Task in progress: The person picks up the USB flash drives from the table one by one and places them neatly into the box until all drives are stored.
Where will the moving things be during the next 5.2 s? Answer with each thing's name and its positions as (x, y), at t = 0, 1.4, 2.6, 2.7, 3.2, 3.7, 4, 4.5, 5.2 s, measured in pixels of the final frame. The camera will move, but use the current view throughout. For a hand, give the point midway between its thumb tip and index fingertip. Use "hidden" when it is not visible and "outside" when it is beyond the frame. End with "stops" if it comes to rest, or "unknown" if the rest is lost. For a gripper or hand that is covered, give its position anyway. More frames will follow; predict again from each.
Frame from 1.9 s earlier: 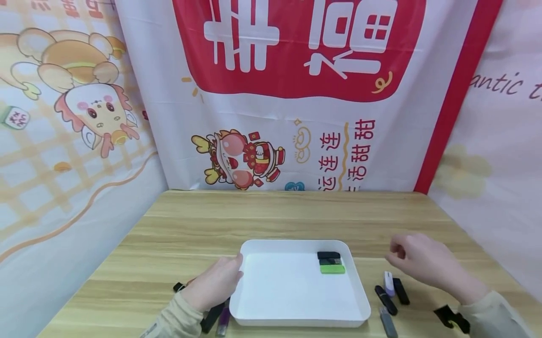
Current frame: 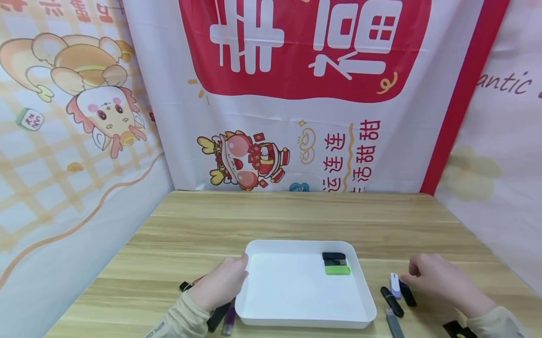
black rectangular USB flash drive: (407, 294) (407, 293) (408, 293) (406, 293) (406, 293) (405, 290) (406, 291) (406, 285) (399, 265)
right hand: (400, 277) (397, 288) (396, 287) (396, 287) (397, 291) (404, 293) (409, 295) (408, 290) (398, 274)

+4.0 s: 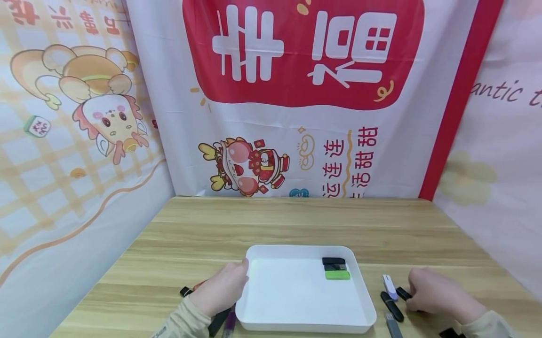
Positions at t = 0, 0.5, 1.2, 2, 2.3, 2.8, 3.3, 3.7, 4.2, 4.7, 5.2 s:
black rectangular USB flash drive: (406, 296) (406, 290) (398, 270) (379, 265) (367, 265) (344, 271) (338, 282) stops
right hand: (409, 300) (408, 294) (398, 278) (378, 271) (365, 270) (341, 276) (340, 283) (338, 282) (338, 281) (355, 264) (389, 270)

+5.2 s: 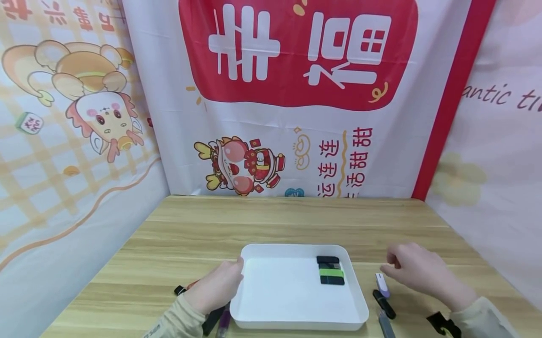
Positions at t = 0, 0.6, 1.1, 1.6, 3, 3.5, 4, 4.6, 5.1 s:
white and lavender USB flash drive: (382, 284) (382, 284) (380, 280) (380, 279) (377, 278) (377, 278) (375, 275) (374, 272) (372, 268)
right hand: (382, 268) (375, 275) (372, 282) (373, 284) (378, 284) (381, 284) (380, 284) (375, 280) (374, 276)

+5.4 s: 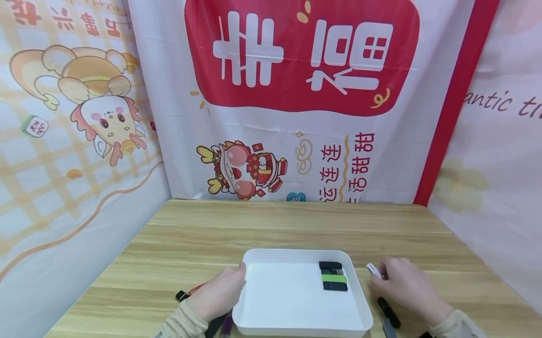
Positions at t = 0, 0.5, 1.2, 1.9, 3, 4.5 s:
white and lavender USB flash drive: (375, 272) (370, 269) (352, 275) (336, 291) (333, 292) (338, 292)
right hand: (373, 278) (366, 274) (351, 279) (335, 293) (334, 293) (373, 286)

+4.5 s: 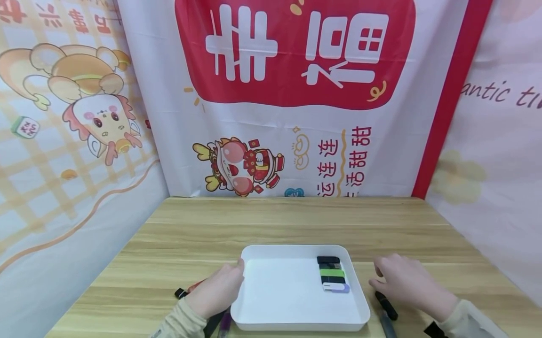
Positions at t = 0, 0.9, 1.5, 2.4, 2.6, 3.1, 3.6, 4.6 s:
black rounded USB flash drive: (386, 305) (387, 305) (386, 304) (386, 302) (385, 301) (383, 299) (381, 295) (380, 279)
right hand: (371, 280) (381, 296) (380, 298) (383, 303) (382, 303) (381, 301) (381, 299) (372, 282)

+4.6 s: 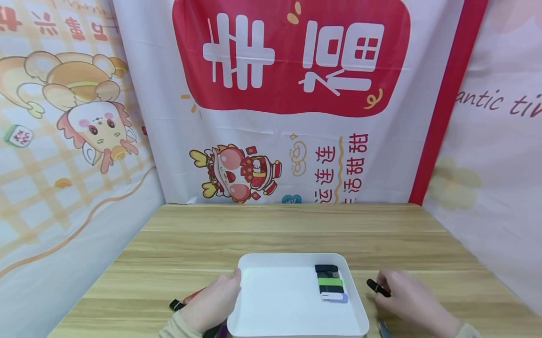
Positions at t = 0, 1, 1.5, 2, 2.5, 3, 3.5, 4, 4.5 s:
black rounded USB flash drive: (379, 289) (372, 273) (354, 266) (338, 276) (331, 301) (333, 303) (335, 305) stops
right hand: (371, 292) (365, 273) (348, 270) (336, 280) (329, 302) (330, 305) (335, 302) (331, 293) (350, 289)

